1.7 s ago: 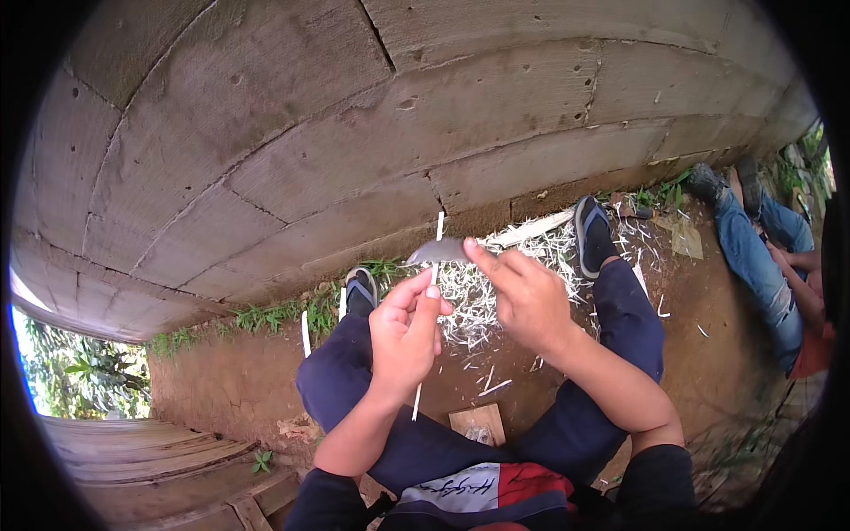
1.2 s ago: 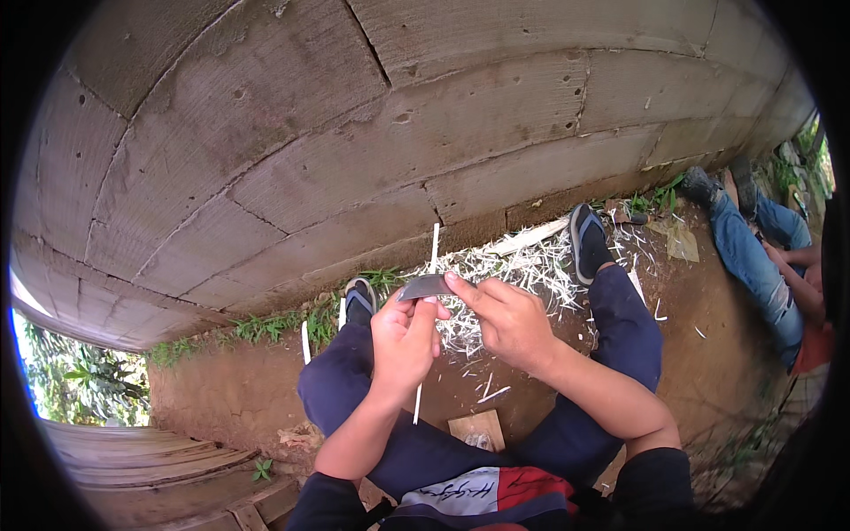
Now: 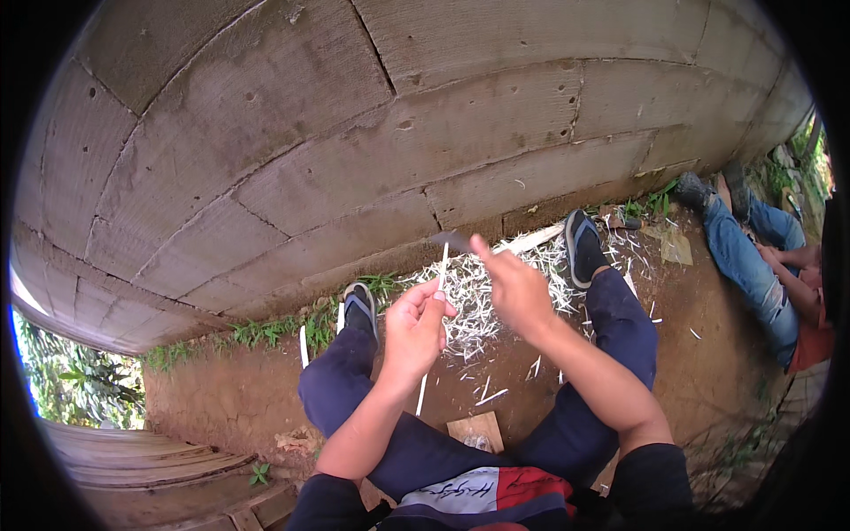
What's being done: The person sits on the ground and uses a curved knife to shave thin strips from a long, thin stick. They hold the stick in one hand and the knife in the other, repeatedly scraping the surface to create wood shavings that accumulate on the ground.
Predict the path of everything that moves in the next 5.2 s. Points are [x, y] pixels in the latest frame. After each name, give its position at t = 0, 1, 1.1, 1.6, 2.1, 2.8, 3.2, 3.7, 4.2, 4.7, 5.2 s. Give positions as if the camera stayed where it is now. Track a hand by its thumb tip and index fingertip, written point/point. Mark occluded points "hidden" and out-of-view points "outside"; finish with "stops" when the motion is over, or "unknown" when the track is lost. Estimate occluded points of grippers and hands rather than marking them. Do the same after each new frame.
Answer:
curved knife with wooden handle: [465, 246] [526, 184] [538, 179] [569, 193] [559, 187] [512, 195] [423, 242] [427, 246] [427, 271] [433, 248] [442, 231]
thin pale wooden stick: [433, 327] [457, 265] [463, 256] [478, 234] [469, 234] [411, 246] [402, 236] [417, 243] [418, 249] stops
left hand: [440, 292]/[444, 281] [428, 289]/[444, 293] [427, 289]/[441, 297] [401, 280]/[406, 275] [395, 279]/[400, 274] [405, 273]/[419, 264] [395, 268]/[409, 252] [405, 277]/[422, 267] [407, 277]/[423, 270] [408, 276]/[424, 271] [408, 279]/[425, 276]
right hand: [498, 272]/[473, 239] [501, 186]/[504, 172] [515, 180]/[520, 167] [553, 184]/[560, 172] [544, 183]/[544, 172] [503, 209]/[508, 183] [466, 274]/[431, 240] [473, 269]/[430, 243] [465, 287]/[428, 265] [470, 275]/[440, 244] [478, 261]/[452, 226]

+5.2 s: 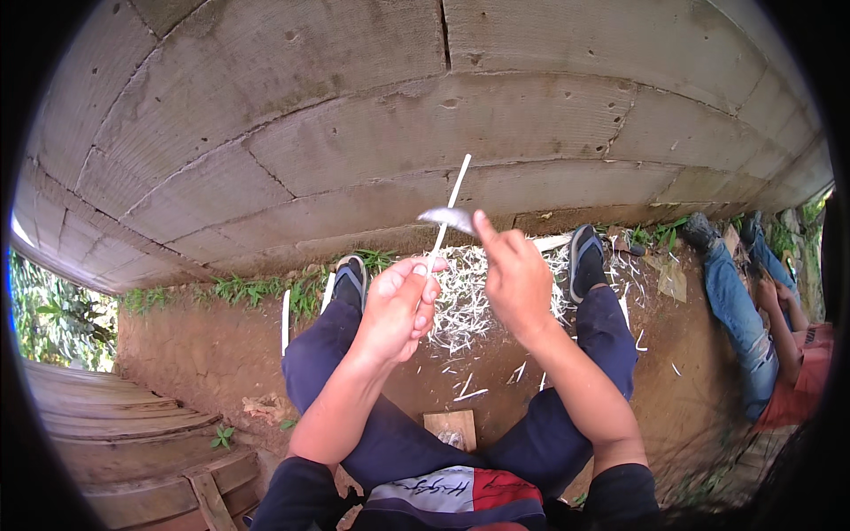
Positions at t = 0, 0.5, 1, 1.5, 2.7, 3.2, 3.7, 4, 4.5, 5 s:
curved knife with wooden handle: [465, 222] [476, 218] [480, 231] [478, 228] [489, 224] [463, 259] [464, 258] [454, 260] [481, 228] [488, 232]
thin pale wooden stick: [440, 238] [449, 242] [444, 237] [451, 244] [469, 238] [471, 240] [458, 224] [446, 220] [458, 227] [472, 231]
left hand: [422, 266]/[441, 266] [429, 273]/[446, 272] [427, 273]/[441, 273] [429, 279]/[437, 276] [436, 280]/[451, 282] [437, 281]/[451, 283] [429, 284]/[439, 283] [424, 282]/[434, 281] [435, 283]/[446, 286] [447, 289]/[460, 294]
right hand: [495, 260]/[477, 218] [502, 258]/[487, 213] [497, 284]/[477, 246] [501, 268]/[482, 227] [516, 261]/[505, 218] [510, 268]/[494, 228] [499, 280]/[481, 247] [498, 273]/[481, 232] [506, 274]/[489, 231] [520, 265]/[508, 216]

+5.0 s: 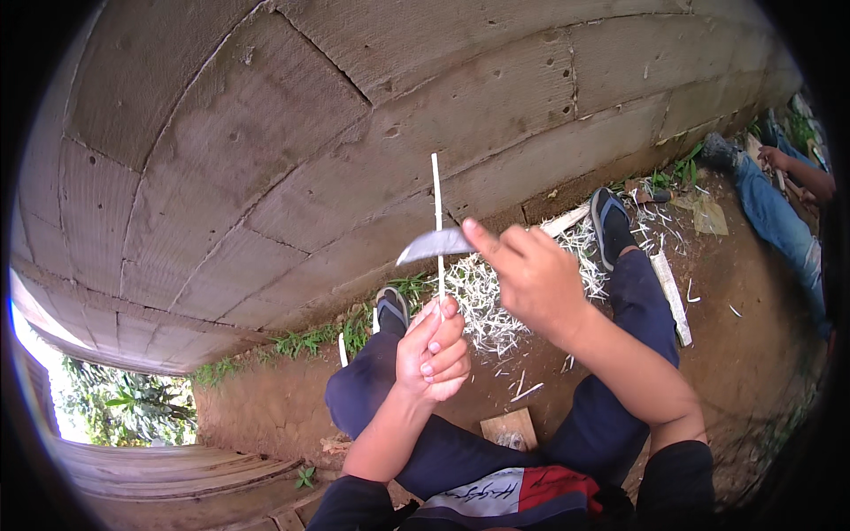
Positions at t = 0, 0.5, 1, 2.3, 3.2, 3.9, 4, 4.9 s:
curved knife with wooden handle: [456, 240] [533, 200] [514, 211] [464, 223] [479, 214] [472, 233] [456, 256] [529, 201]
thin pale wooden stick: [440, 244] [483, 249] [475, 290] [436, 289] [443, 286] [434, 284] stops
left hand: [432, 304]/[443, 307] [458, 320]/[474, 326] [461, 302]/[480, 290] [424, 297]/[440, 285] [434, 308]/[443, 287] [427, 310]/[437, 285] [426, 310]/[436, 284] [428, 312]/[430, 283]
right hand: [502, 261]/[466, 220] [521, 199]/[495, 200] [505, 226]/[498, 227] [495, 245]/[470, 216] [505, 240]/[480, 211] [503, 249]/[480, 219] [491, 271]/[465, 244] [516, 195]/[519, 172]

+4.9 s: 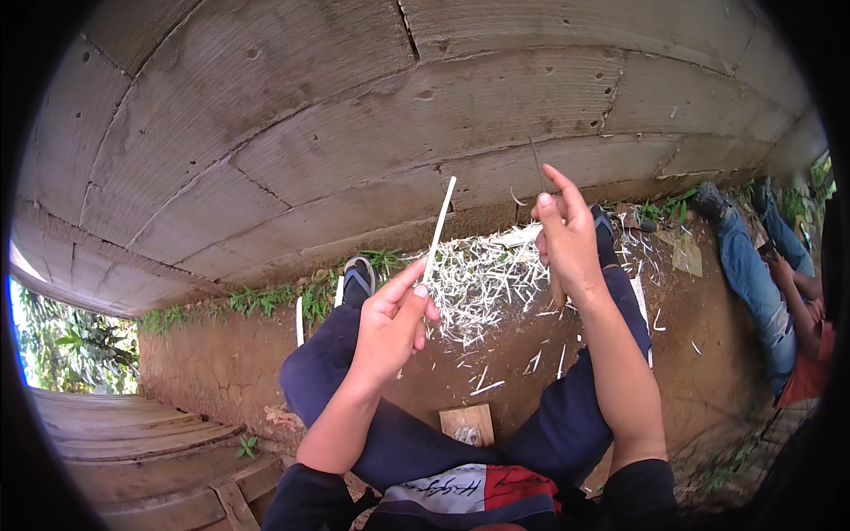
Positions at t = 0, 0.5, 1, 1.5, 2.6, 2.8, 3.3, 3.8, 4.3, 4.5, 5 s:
curved knife with wooden handle: [547, 196] [483, 236] [612, 174] [570, 181] [545, 277] [528, 261] [532, 263] [523, 262] [504, 275] [483, 301] [449, 255]
thin pale wooden stick: [430, 260] [444, 249] [570, 156] [524, 191] [332, 322] [348, 312] [380, 298] [392, 298] [403, 305] [401, 307] [366, 240]
thin pale wooden stick: hidden hidden hidden hidden hidden hidden hidden hidden [473, 268] [440, 304] [384, 235]
left hand: [425, 288]/[429, 258] [444, 277]/[434, 261] [427, 283]/[427, 288] [421, 275]/[424, 272] [329, 294]/[342, 296] [347, 284]/[358, 287] [383, 284]/[397, 287] [386, 287]/[406, 285] [418, 272]/[426, 259] [417, 280]/[421, 258] [358, 197]/[365, 201]
right hand: [540, 187]/[542, 165] [446, 246]/[457, 222] [592, 152]/[602, 151] [531, 184]/[543, 164] [536, 288]/[548, 288] [506, 268]/[528, 272] [516, 272]/[535, 273] [510, 271]/[525, 273] [473, 287]/[493, 269] [447, 328]/[464, 298] [421, 279]/[431, 253]

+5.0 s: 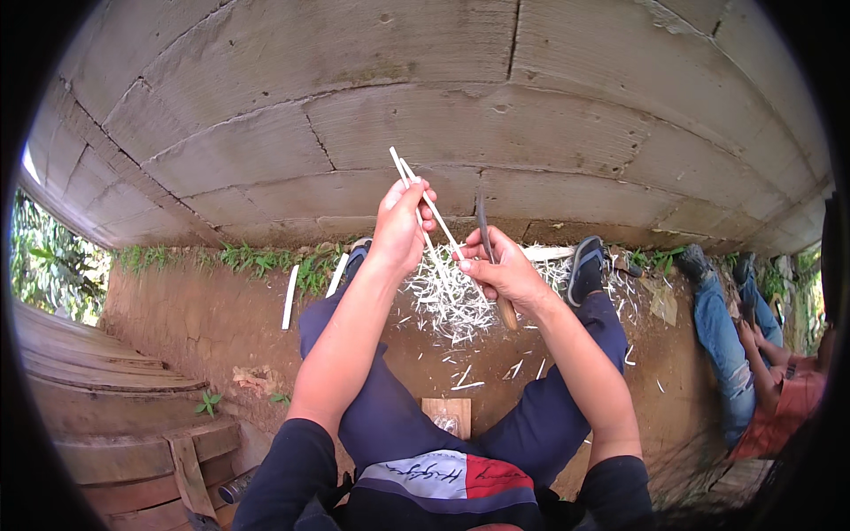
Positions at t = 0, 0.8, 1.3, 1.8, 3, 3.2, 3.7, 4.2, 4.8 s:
curved knife with wooden handle: [487, 247] [513, 246] [525, 250] [511, 251] [490, 235] [483, 237] [462, 250] [471, 234] [425, 240]
thin pale wooden stick: [420, 216] [410, 212] [420, 211] [410, 211] [517, 236] [513, 227] [478, 216] [491, 233] [640, 213]
thin pale wooden stick: [437, 216] [416, 208] [426, 208] [412, 208] [515, 232] [510, 229] [480, 219] [498, 232] [648, 216]
left hand: [424, 177]/[428, 182] [358, 176]/[371, 178] [361, 179]/[375, 181] [363, 179]/[381, 181] [496, 222]/[503, 222] [492, 218]/[496, 215] [475, 208]/[478, 209] [497, 251]/[492, 234] [433, 197]/[449, 209]
right hand: [461, 261]/[469, 244] [498, 239]/[498, 233] [506, 239]/[511, 230] [490, 246]/[494, 240] [477, 256]/[486, 217] [483, 258]/[480, 221] [474, 278]/[466, 238] [485, 261]/[484, 253] [652, 211]/[645, 199]

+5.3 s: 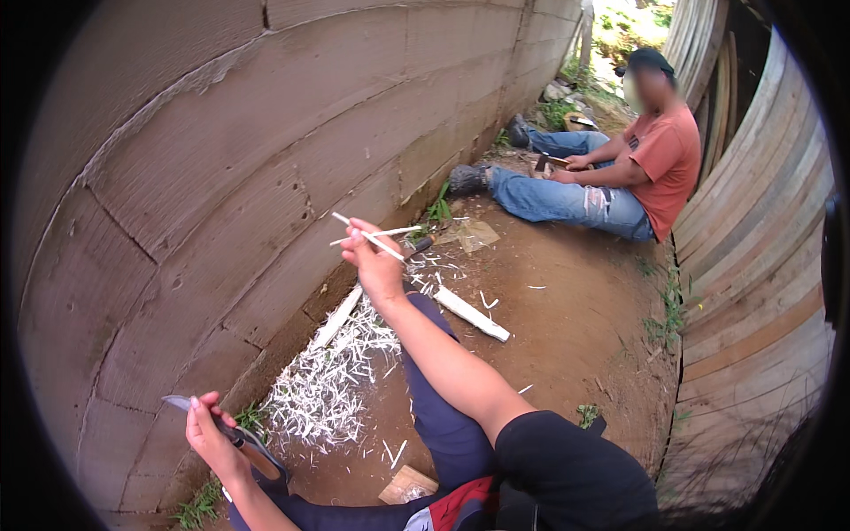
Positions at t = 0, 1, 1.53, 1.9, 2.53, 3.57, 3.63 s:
curved knife with wooden handle: [230, 433] [244, 426] [246, 425] [243, 419] [248, 426] [195, 456] [194, 456]
thin pale wooden stick: [377, 234] [356, 247] [352, 250] [356, 251] [316, 248] hidden hidden
thin pale wooden stick: [371, 238] [364, 243] [352, 248] [357, 247] [321, 247] hidden hidden
left hand: [191, 398]/[211, 395] [211, 391]/[235, 394] [217, 390]/[240, 393] [223, 389]/[247, 392] [223, 398]/[246, 400] [160, 429]/[178, 423] [160, 431]/[178, 427]
right hand: [353, 229]/[348, 220] [335, 242]/[331, 235] [328, 249]/[325, 243] [333, 248]/[330, 236] [294, 244]/[294, 227] [314, 376]/[315, 374] [310, 379]/[309, 376]

